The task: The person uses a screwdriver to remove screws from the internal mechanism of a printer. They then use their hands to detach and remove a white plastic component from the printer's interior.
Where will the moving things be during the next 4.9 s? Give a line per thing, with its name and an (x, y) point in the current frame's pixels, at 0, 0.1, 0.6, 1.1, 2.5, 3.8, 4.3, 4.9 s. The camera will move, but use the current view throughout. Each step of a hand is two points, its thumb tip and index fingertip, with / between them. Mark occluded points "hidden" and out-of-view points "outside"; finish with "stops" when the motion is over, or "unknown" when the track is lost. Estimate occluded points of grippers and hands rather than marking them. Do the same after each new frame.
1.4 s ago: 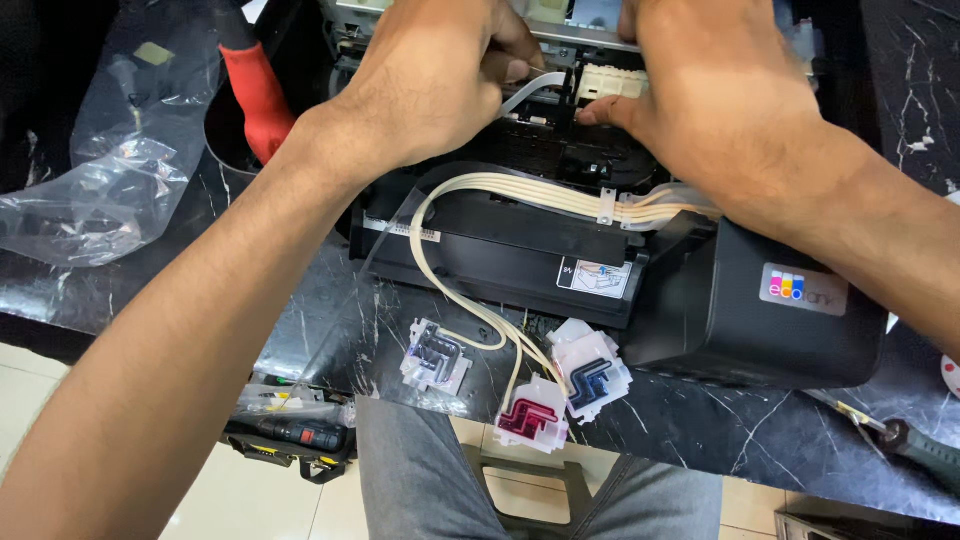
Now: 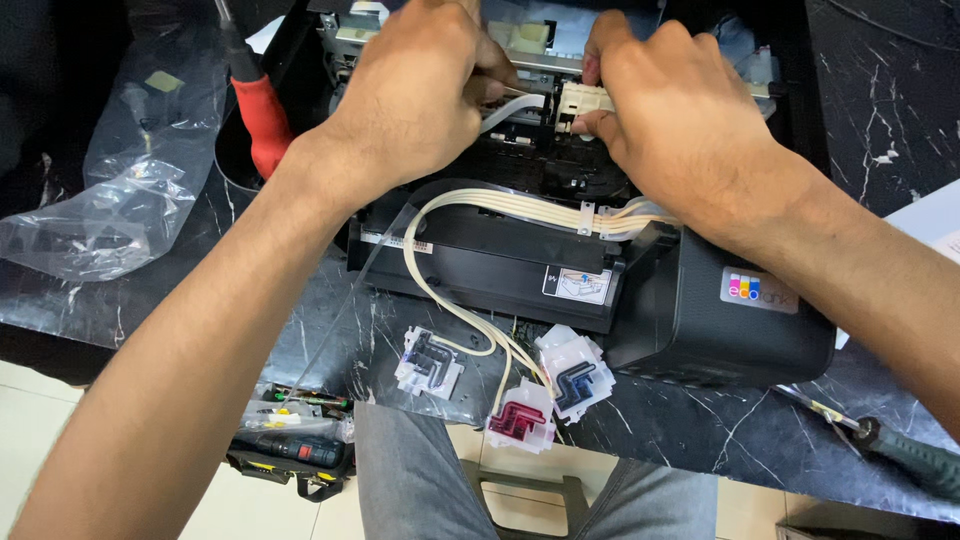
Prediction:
cream-white slotted plastic component: (585, 105) (585, 103) (610, 52) (863, 96) hidden (810, 308) stops
metal tweezers: (513, 90) (506, 89) (498, 49) (622, 135) (846, 269) (950, 352) (949, 369) outside
left hand: (495, 83)/(509, 86) (470, 79)/(490, 85) (437, 67)/(468, 70) (594, 166)/(633, 125) (836, 292)/(826, 275) (916, 359)/(924, 349) (897, 366)/(946, 367) (933, 389)/outside
right hand: (589, 125)/(607, 72) (587, 125)/(605, 70) (603, 76)/(638, 41) (807, 100)/(881, 109) (845, 370)/(841, 337) outside outside outside

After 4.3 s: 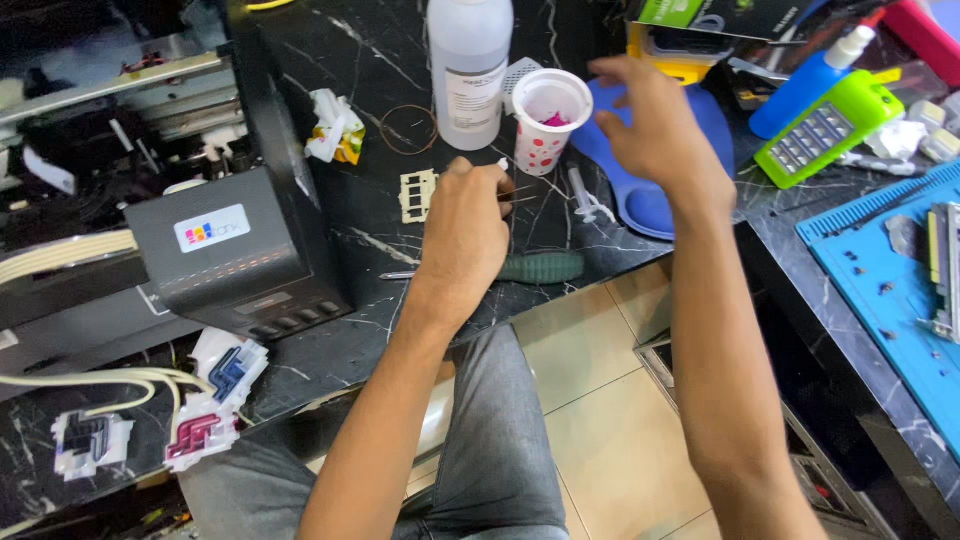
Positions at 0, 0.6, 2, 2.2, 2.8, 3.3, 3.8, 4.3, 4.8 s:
metal tweezers: (516, 193) (524, 210) hidden hidden hidden (459, 218) stops
perforated metal plate: (519, 78) (534, 67) (529, 181) (529, 181) (529, 181) (529, 181) hidden hidden hidden
left hand: (491, 209)/(514, 193) (509, 214)/(530, 203) (503, 237)/(495, 195) (551, 225)/(519, 148) (551, 215)/(525, 172) (322, 252)/(338, 139) outside (42, 228)/(29, 183) (28, 202)/(49, 178)
right hand: (601, 117)/(595, 66) (572, 74)/(553, 56) (577, 157)/(590, 105) (529, 133)/(590, 46) (532, 135)/(605, 45) (368, 204)/(409, 119) (55, 177)/(8, 142) (93, 186)/(85, 176) (96, 200)/(93, 178)

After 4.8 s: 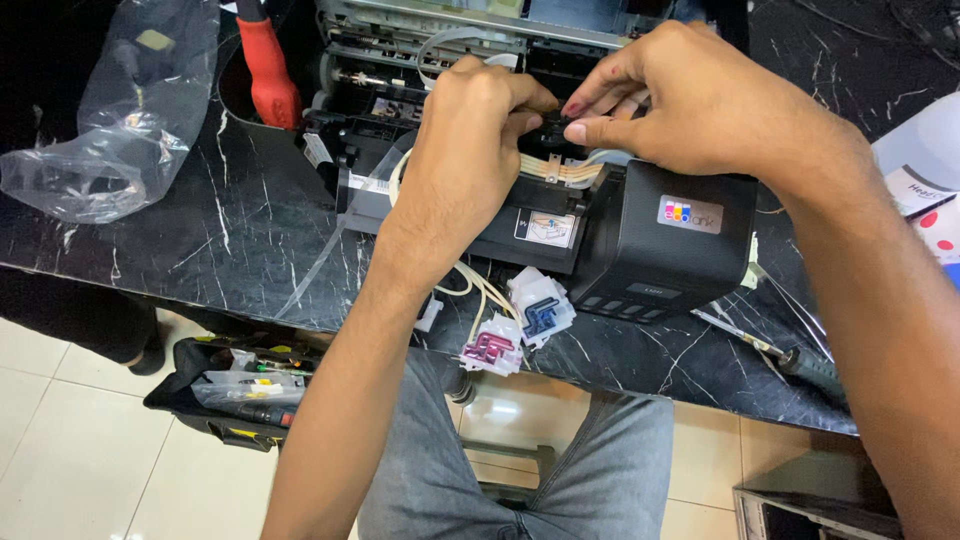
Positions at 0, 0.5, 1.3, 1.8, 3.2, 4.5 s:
green-handled screwdriver: (792, 360) (792, 360) (792, 360) (792, 360) (792, 360) outside
left hand: (524, 117)/(557, 107) (516, 110)/(556, 105) (519, 65)/(544, 44) (524, 70)/(534, 49) (496, 62)/(546, 34) (816, 392)/(860, 374)
right hand: (574, 141)/(570, 120) (572, 142)/(570, 123) (587, 93)/(582, 77) (564, 106)/(570, 96) (563, 82)/(570, 65) outside

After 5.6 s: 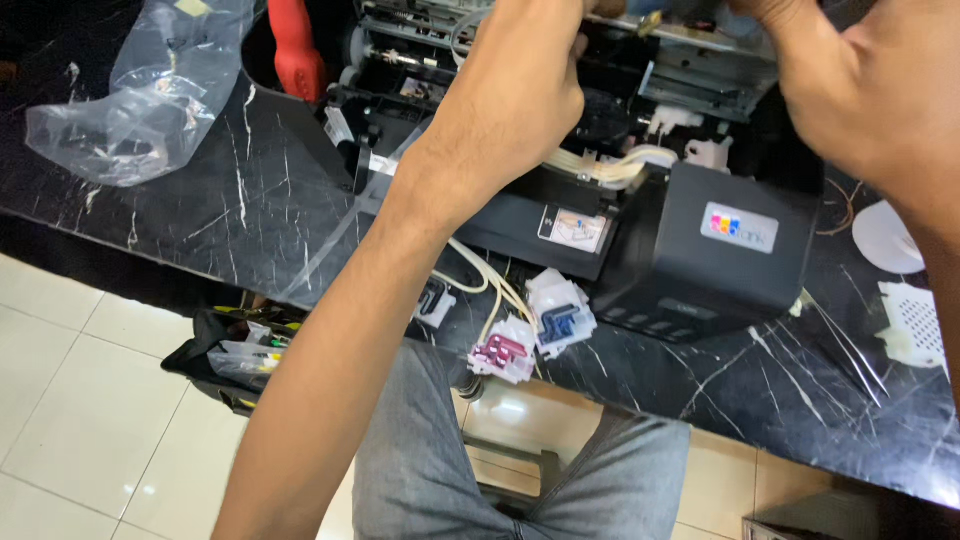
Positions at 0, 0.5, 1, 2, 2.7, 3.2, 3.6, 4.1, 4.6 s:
left hand: (536, 64)/(593, 29) (570, 33)/(618, 5) (568, 50)/(632, 11) (567, 53)/(631, 25) (567, 54)/(630, 29) (568, 53)/(633, 23) (615, 33)/outside outside/(676, 1) outside

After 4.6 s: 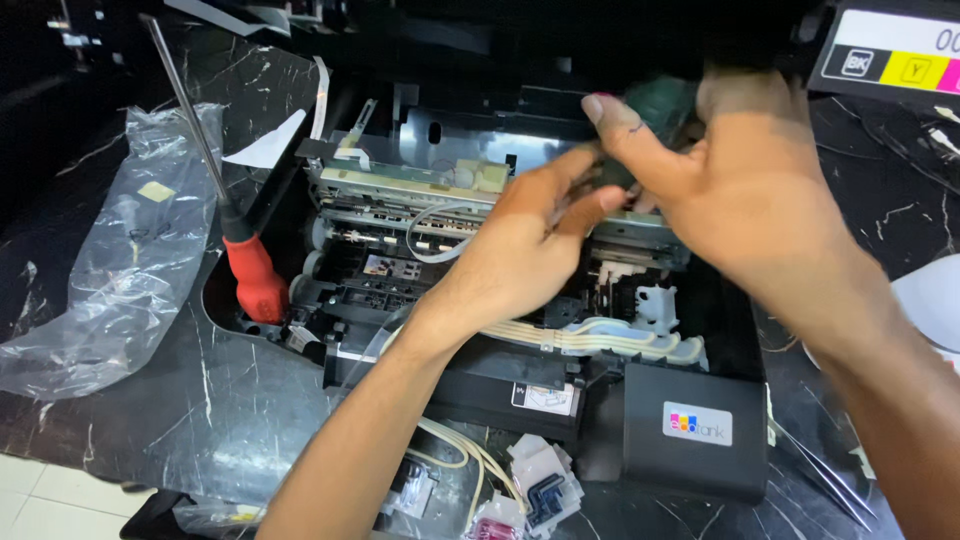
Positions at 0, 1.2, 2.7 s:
black printer scanner lid: (585, 30) (585, 30) (637, 32)
left hand: (617, 191)/(639, 174) (637, 180)/(638, 145) (589, 33)/outside
right hand: (588, 107)/(648, 171) (637, 119)/(718, 153) (639, 152)/(676, 73)

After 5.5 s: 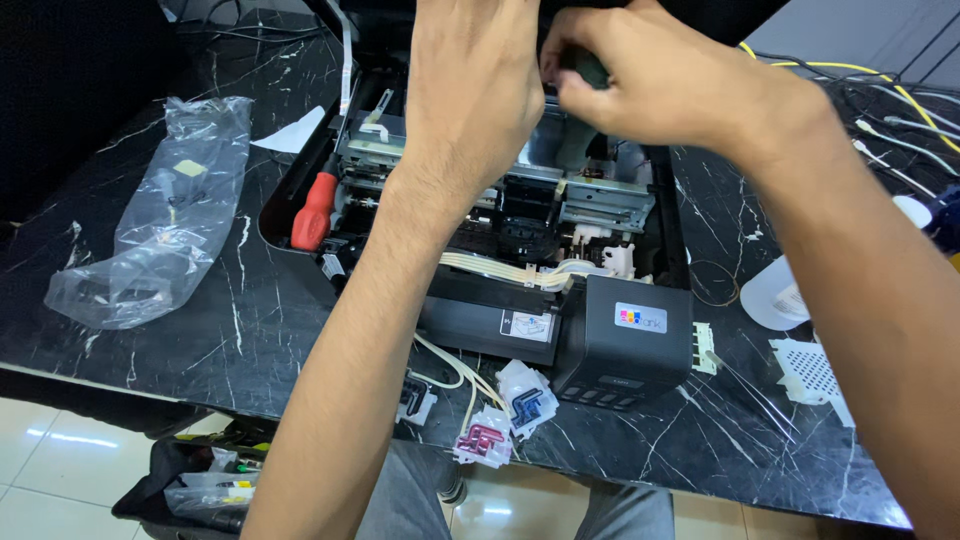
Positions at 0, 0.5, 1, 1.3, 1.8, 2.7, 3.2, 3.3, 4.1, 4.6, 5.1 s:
green-handled screwdriver: (582, 102) (586, 89) (593, 106) (604, 114) (768, 126) (623, 170) (618, 177) (617, 177) (686, 143) (724, 130) (728, 125)
black printer scanner lid: hidden (560, 7) outside outside (601, 4) (594, 30) (602, 27) (603, 25) (592, 23) (584, 21) (580, 22)
right hand: (567, 89)/(562, 82) (567, 101)/(570, 75) (588, 91)/(569, 72) (577, 129)/(587, 77) (775, 99)/(849, 77) (616, 151)/(647, 128) (610, 157)/(642, 135) (609, 158)/(640, 138) (701, 116)/(736, 110) (779, 94)/(812, 98) (791, 92)/(825, 93)

